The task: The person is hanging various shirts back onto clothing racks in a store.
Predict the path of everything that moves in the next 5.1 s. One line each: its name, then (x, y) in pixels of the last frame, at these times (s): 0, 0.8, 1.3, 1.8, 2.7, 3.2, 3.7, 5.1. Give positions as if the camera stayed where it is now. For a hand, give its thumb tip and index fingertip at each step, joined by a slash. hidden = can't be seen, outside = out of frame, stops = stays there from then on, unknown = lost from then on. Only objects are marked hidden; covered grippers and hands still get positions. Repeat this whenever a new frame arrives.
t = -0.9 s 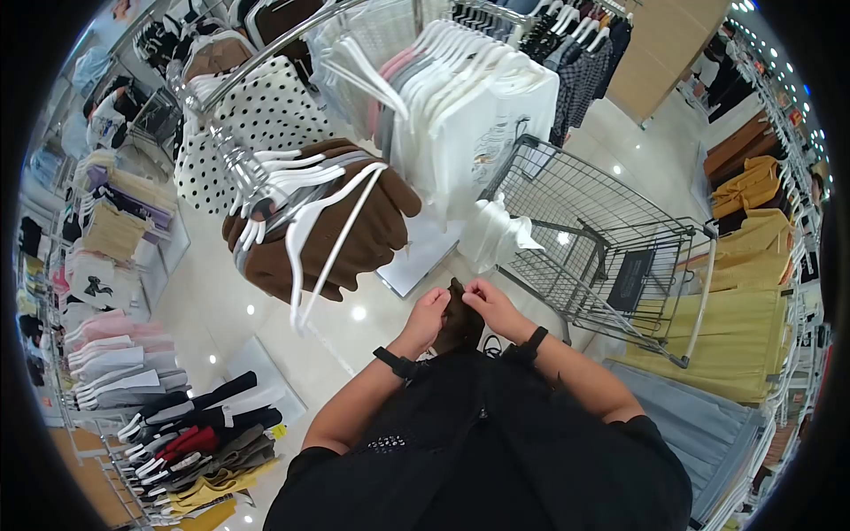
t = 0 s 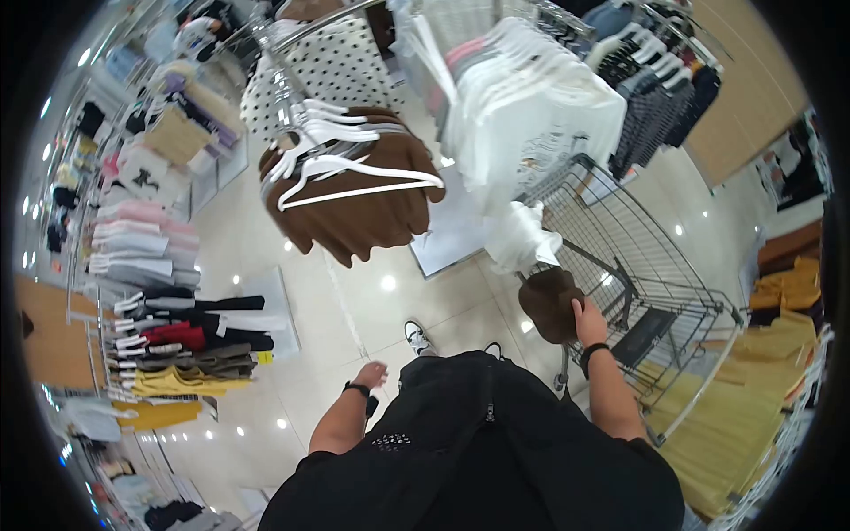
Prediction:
white plastic hanger: (353, 181) (353, 181) (340, 198) (483, 140) (428, 42) (416, 63) stops
brown top: (359, 216) (359, 216) (359, 216) (359, 216) (359, 216) (376, 197) (376, 195) (371, 250)
left hand: (385, 362)/(387, 364) (341, 327)/(346, 329) (345, 368)/(348, 368) (322, 275)/(326, 275) (281, 201)/(275, 189) (291, 216)/(280, 202) (290, 219)/(286, 208) (307, 254)/(310, 255)
right hand: (573, 300)/(580, 299) (413, 180)/(410, 145) (393, 207)/(398, 206) (544, 181)/(551, 173) (466, 37)/(462, 25) (461, 60)/(461, 43) (402, 118)/(395, 112) (405, 201)/(407, 204)

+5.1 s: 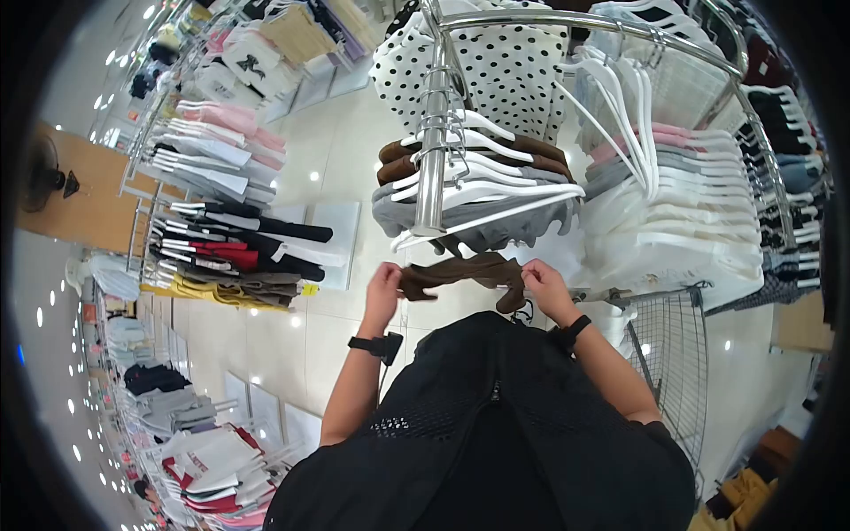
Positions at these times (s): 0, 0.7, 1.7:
brown top: (462, 273) (489, 355) (588, 365)
left hand: (397, 269)/(400, 270) (469, 368)/(473, 370) (470, 416)/(472, 410)
right hand: (524, 271)/(523, 273) (466, 383)/(480, 370) (597, 418)/(610, 411)

